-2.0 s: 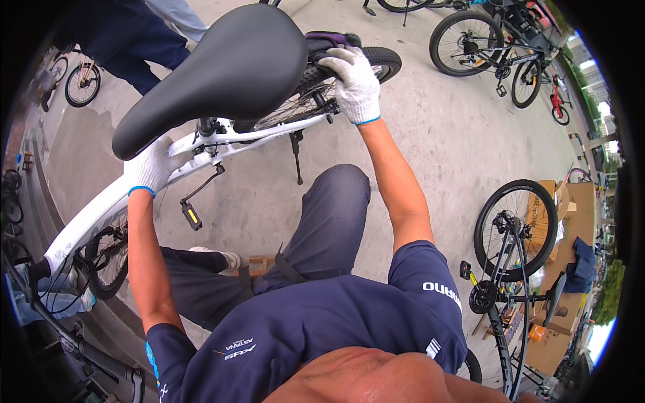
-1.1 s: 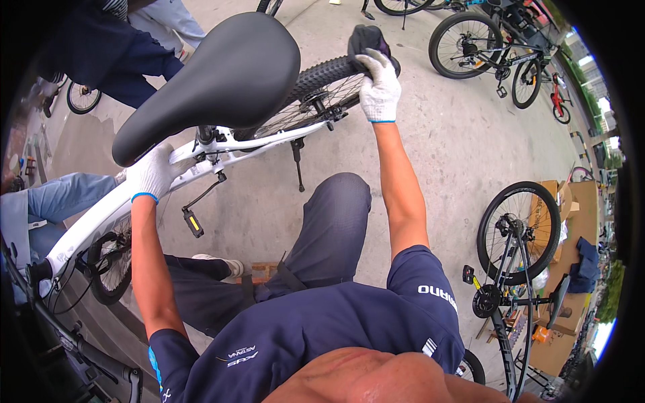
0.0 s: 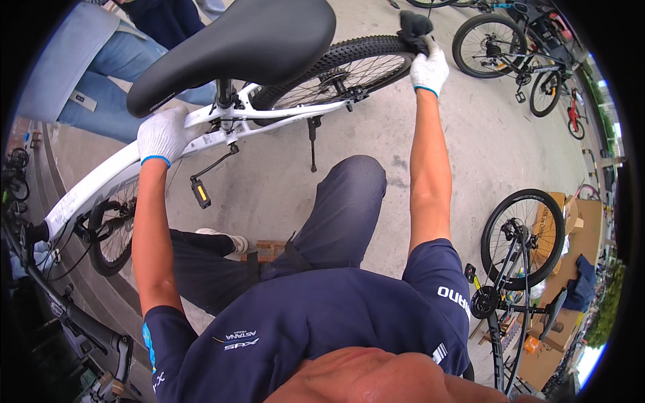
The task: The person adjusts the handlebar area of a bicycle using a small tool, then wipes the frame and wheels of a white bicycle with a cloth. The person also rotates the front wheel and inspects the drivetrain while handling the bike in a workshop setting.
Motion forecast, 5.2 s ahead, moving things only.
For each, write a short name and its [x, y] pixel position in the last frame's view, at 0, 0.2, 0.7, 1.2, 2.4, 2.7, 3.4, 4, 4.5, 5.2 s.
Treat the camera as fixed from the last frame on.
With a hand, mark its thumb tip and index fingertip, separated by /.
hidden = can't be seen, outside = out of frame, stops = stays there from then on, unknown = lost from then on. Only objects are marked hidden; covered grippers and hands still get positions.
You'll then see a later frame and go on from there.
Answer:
white mountain bicycle: [202, 131] [203, 128] [163, 159] [157, 144] [113, 160] [110, 179] [67, 245] [59, 239] [65, 237] [58, 238]
dark grey and purple cloth: [414, 28] [410, 50] [298, 116] [207, 141] [216, 140] [162, 215] [28, 298] [30, 303] [36, 308] hidden
left hand: [202, 127]/[183, 121] [201, 120]/[189, 115] [199, 130]/[189, 120] [94, 195]/[90, 199] [87, 187]/[78, 176] [88, 188]/[76, 177] [90, 188]/[77, 176] [94, 186]/[75, 180] [97, 182]/[77, 179] [98, 181]/[77, 182]
right hand: [419, 51]/[418, 36] [418, 63]/[423, 48] [305, 88]/[299, 92] [199, 96]/[192, 103] [221, 94]/[209, 112] [159, 200]/[166, 186] [49, 315]/[28, 301] [60, 333]/[44, 319] [55, 320]/[42, 310] unknown

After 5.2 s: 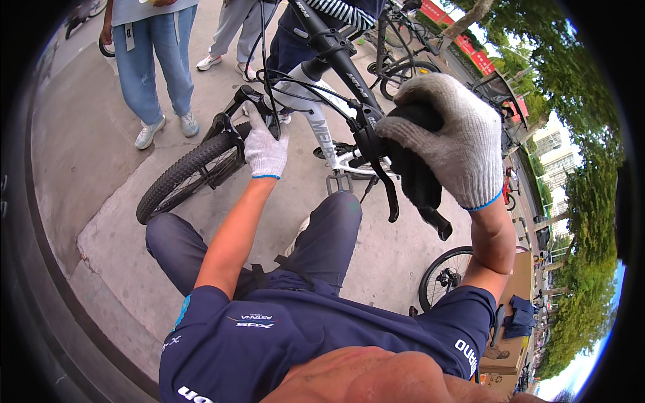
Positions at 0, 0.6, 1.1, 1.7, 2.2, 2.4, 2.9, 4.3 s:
white mountain bicycle: [321, 129] [321, 126] [324, 125] [318, 110] [316, 100] [302, 99] [320, 121] [332, 101]
dark grey and purple cloth: [415, 146] [373, 96] [363, 166] [389, 171] [386, 184] [418, 142] [373, 31] [310, 131]
left hand: [284, 124]/[242, 104] [283, 125]/[242, 105] [280, 127]/[242, 105] [277, 129]/[239, 110] [278, 129]/[240, 106] [279, 129]/[239, 108] [284, 133]/[243, 108] [265, 153]/[256, 129]
right hand: [384, 131]/[403, 100] [387, 110]/[376, 78] [394, 139]/[380, 126] [396, 173]/[369, 144] [389, 166]/[374, 159] [416, 118]/[404, 113] [364, 17]/outside [314, 139]/[317, 120]

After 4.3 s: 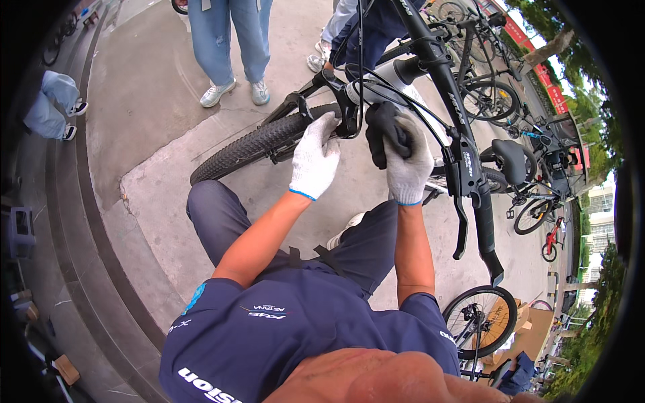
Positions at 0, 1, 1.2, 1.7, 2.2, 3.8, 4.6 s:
white mountain bicycle: [413, 106] [405, 121] [397, 126] [393, 123] [396, 128] [399, 114] [405, 110]
dark grey and purple cloth: [385, 131] [331, 81] [341, 98] [336, 88] [299, 100] [223, 113] [255, 106]
left hand: [334, 142]/[329, 115] [317, 82]/[319, 66] [336, 83]/[339, 71] [341, 75]/[336, 69] [301, 98]/[292, 87] [217, 115]/[205, 109] [251, 123]/[253, 118]
right hand: [387, 141]/[395, 122] [361, 126]/[366, 111] [352, 127]/[357, 112] [356, 122]/[357, 113] [352, 123]/[354, 114] [352, 82]/[351, 85] [373, 85]/[371, 89]

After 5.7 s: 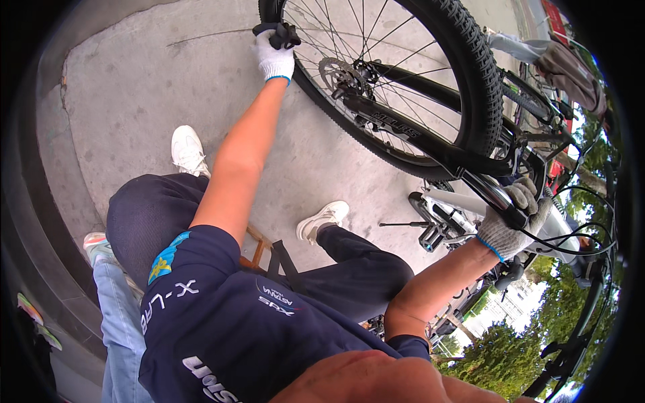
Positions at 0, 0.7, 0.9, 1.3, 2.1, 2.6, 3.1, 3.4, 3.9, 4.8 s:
white mountain bicycle: [484, 201] [482, 204] [479, 208] [478, 212] [475, 210] [526, 233] [529, 233] [528, 220] [531, 213] [530, 208]
dark grey and purple cloth: [279, 35] [378, 146] [319, 102] [378, 67] [355, 52] [295, 56] [361, 78] [372, 69] [325, 50] [316, 58]
left hand: [290, 44]/[277, 35] [382, 154]/[376, 143] [322, 109]/[307, 94] [358, 74]/[367, 64] [337, 45]/[340, 31] [282, 51]/[290, 50] [344, 56]/[356, 40] [371, 63]/[369, 51] [353, 105]/[362, 86] [351, 105]/[352, 99]
right hand: [550, 199]/[534, 195] [552, 202]/[535, 196] [552, 200]/[534, 193] [550, 199]/[533, 187] [546, 198]/[532, 182] [545, 196]/[527, 186] [543, 189]/[525, 173] [537, 182]/[525, 169] [533, 177]/[525, 168] [525, 179]/[525, 166]

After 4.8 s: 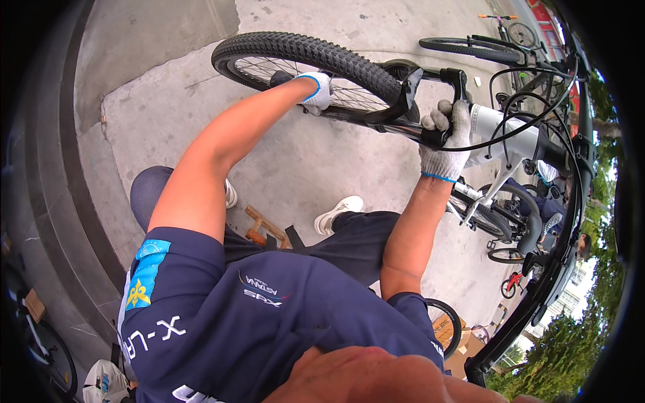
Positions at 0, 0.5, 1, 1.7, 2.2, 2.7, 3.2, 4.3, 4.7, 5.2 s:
white mountain bicycle: [486, 133] [482, 136] [484, 139] [488, 140] [479, 151] [477, 148] stops
dark grey and purple cloth: [283, 80] [286, 79] [293, 77] [214, 92] [236, 115] [297, 96] [297, 93] [303, 97] stops
left hand: [319, 107]/[322, 102] [319, 96]/[325, 93] [286, 87]/[287, 86] [227, 72]/[224, 56] [233, 99]/[237, 80] [291, 90]/[286, 75] [290, 85]/[282, 82] [304, 103]/[316, 88] [297, 98]/[315, 86] [297, 103]/[306, 86]
right hand: [459, 105]/[462, 96] [458, 106]/[460, 102] [458, 102]/[459, 95] [473, 106]/[465, 88] [466, 97]/[458, 86] [462, 98]/[462, 86] [462, 98]/[458, 88] stops

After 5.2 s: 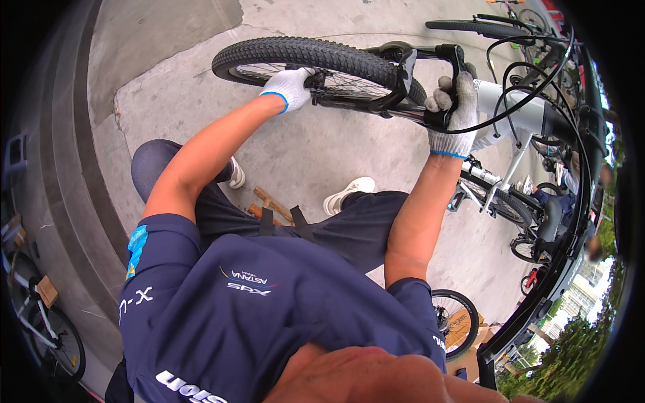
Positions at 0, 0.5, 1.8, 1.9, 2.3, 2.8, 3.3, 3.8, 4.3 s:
white mountain bicycle: [487, 121] [487, 119] [488, 122] [487, 123] [488, 121] [486, 121] [488, 127] [494, 131] [492, 134]
dark grey and purple cloth: [312, 81] [303, 79] [288, 77] [287, 77] [324, 81] [297, 91] [237, 45] [324, 84] [325, 104]
left hand: [303, 87]/[312, 71] [301, 88]/[307, 78] [315, 96]/[324, 82] [312, 89]/[318, 78] [325, 98]/[337, 81] [297, 106]/[304, 99] [262, 49]/[275, 34] [333, 80]/[332, 84] [304, 98]/[328, 89]
right hand: [464, 76]/[465, 65] [462, 75]/[463, 64] [460, 74]/[456, 69] [460, 74]/[456, 71] [459, 78]/[455, 77] [455, 78]/[453, 77] [456, 100]/[446, 92] [464, 113]/[454, 94] [472, 118]/[461, 103]

